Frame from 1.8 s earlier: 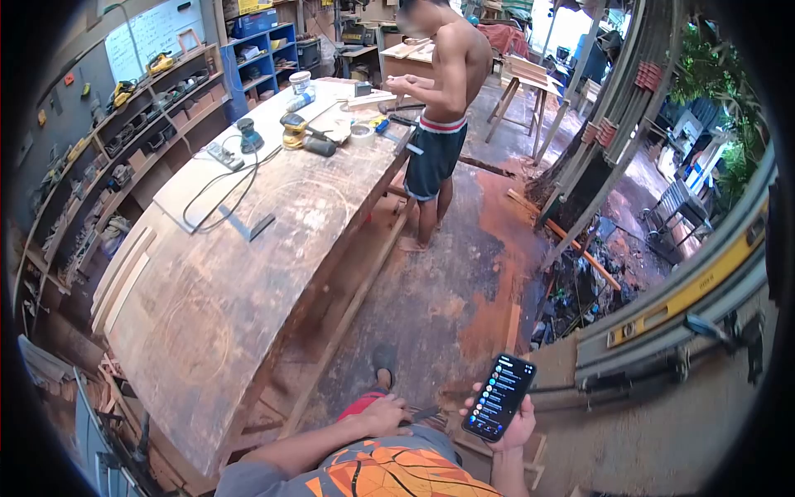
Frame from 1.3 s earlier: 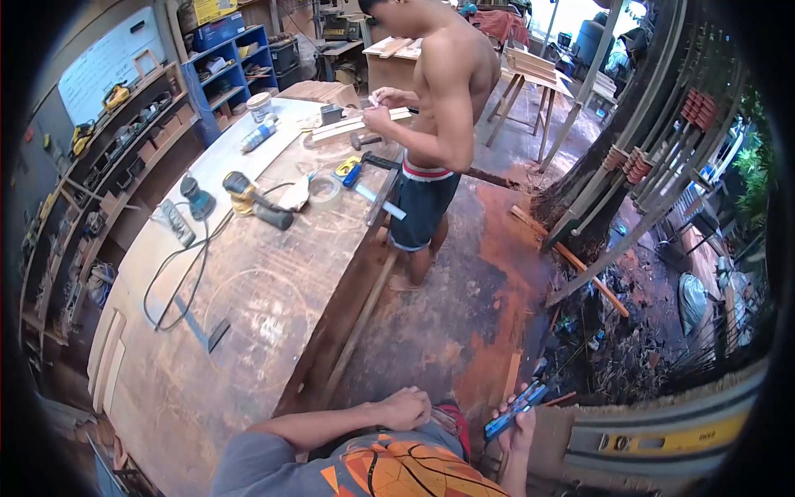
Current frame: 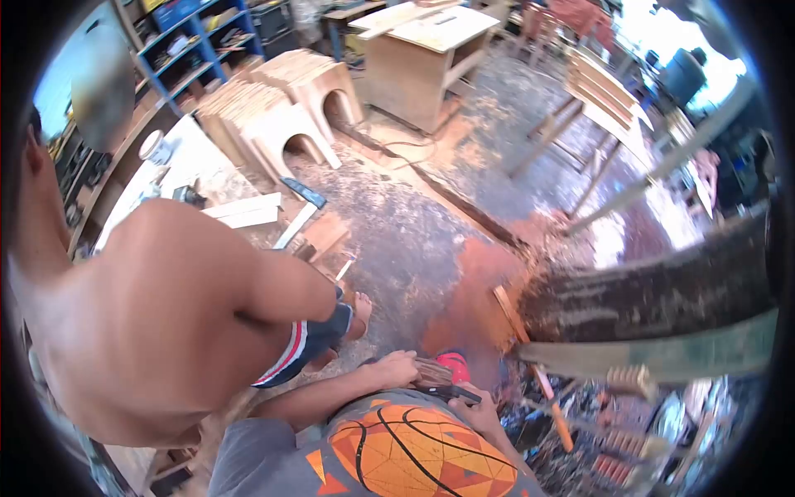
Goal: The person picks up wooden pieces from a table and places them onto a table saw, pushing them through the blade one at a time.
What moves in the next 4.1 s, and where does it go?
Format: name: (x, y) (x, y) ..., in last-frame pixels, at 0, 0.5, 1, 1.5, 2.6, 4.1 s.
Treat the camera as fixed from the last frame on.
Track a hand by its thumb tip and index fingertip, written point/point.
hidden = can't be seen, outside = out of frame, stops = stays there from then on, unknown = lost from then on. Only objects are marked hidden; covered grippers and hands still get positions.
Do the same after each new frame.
black smartphone: (452, 394) (488, 243) (439, 185) hidden hidden hidden
left hand: (410, 389)/(413, 383) (448, 278)/(446, 276) (432, 201)/(431, 198) (379, 145)/(381, 157) (347, 150)/(340, 158) (340, 143)/(334, 148)
right hand: (451, 403)/(451, 394) (494, 251)/(486, 249) (458, 195)/(444, 191) (410, 126)/(405, 130) (365, 117)/(368, 118) (381, 121)/(383, 124)

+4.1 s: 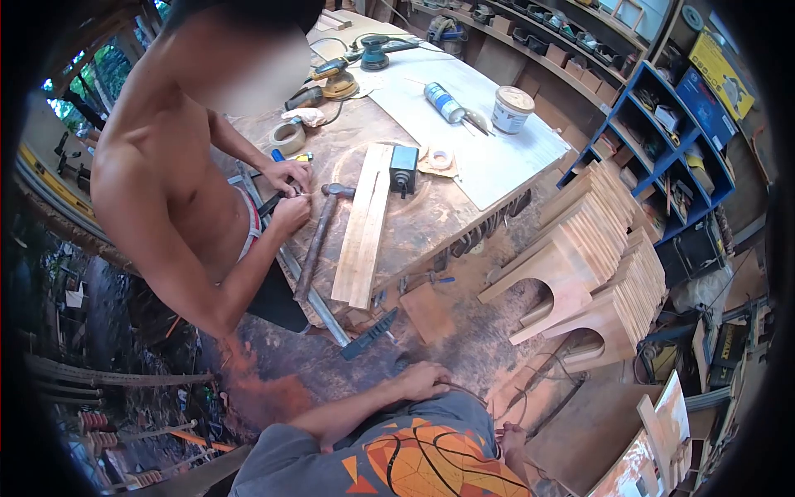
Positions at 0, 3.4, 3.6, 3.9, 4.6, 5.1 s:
right hand: (507, 424)/(502, 426) outside outside outside outside outside

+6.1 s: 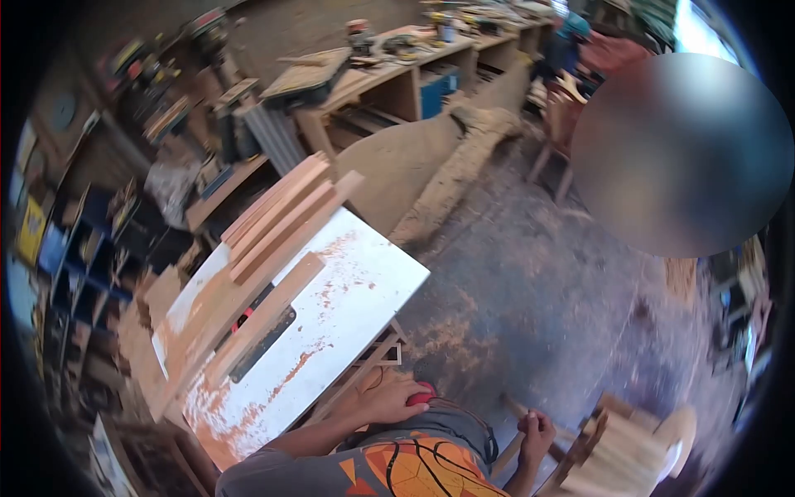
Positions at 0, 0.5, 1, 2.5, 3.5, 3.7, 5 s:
left hand: (426, 407)/(426, 390) (417, 332)/(413, 323) (500, 278)/(495, 276) (512, 383)/(505, 387) (438, 422)/(435, 428) (422, 450)/(420, 454) outside
right hand: (534, 412)/(530, 411) (489, 258)/(491, 258) (539, 244)/(531, 244) (496, 288)/(494, 287) (404, 369)/(400, 373) (379, 408)/(376, 411) (345, 477)/(347, 476)

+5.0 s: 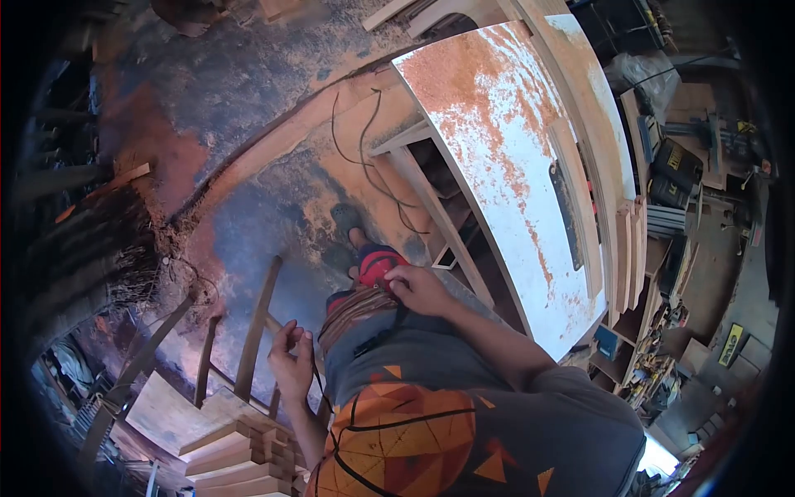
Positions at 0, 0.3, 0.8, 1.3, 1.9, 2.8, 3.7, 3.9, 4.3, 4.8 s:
left hand: (305, 336)/(293, 325) (316, 356)/(303, 345) (302, 341)/(286, 328) (226, 208)/(213, 206) (159, 70)/(158, 71) unknown
right hand: (394, 286)/(388, 281) (425, 285)/(423, 279) (418, 278)/(416, 265) (343, 105)/(338, 103) (311, 18)/(315, 19) (425, 211)/(434, 200) unknown

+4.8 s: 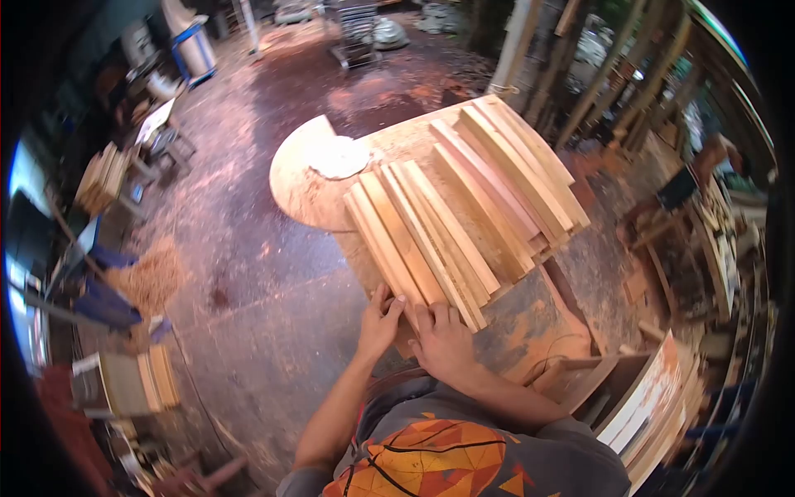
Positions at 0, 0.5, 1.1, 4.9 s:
long wooden strip: (388, 246) (392, 248) (396, 306) outside
left hand: (400, 296)/(383, 282) (389, 298)/(393, 282) (363, 284)/(383, 281) unknown
right hand: (416, 343)/(421, 308) (411, 326)/(424, 309) (407, 406)/(432, 388) outside

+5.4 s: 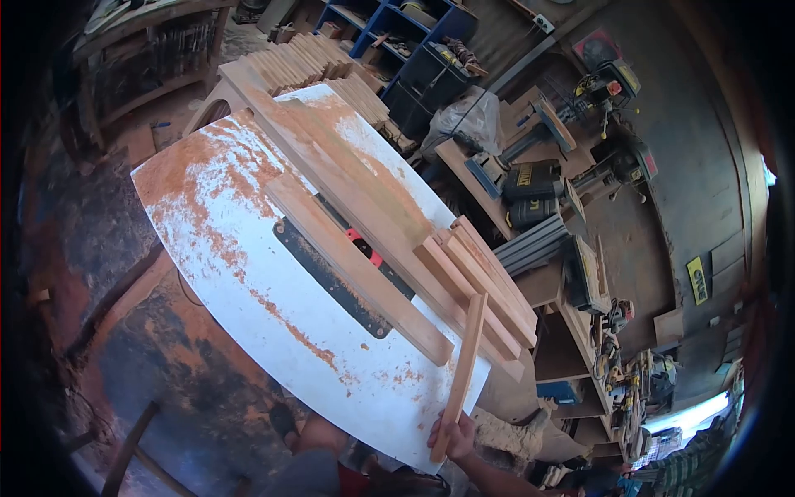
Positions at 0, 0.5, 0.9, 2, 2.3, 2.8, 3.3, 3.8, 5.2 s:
long wooden strip: (461, 375) (457, 393) (458, 386) outside outside outside (498, 475) (555, 368) (544, 354)
pale wooden strip: hidden hidden hidden hidden hidden hidden outside (533, 391) (483, 340)
right hand: (448, 420)/(441, 415) (451, 410)/(446, 402) (448, 426)/(444, 412) outside outside outside outside (530, 416)/(535, 403) (551, 406)/(547, 384)

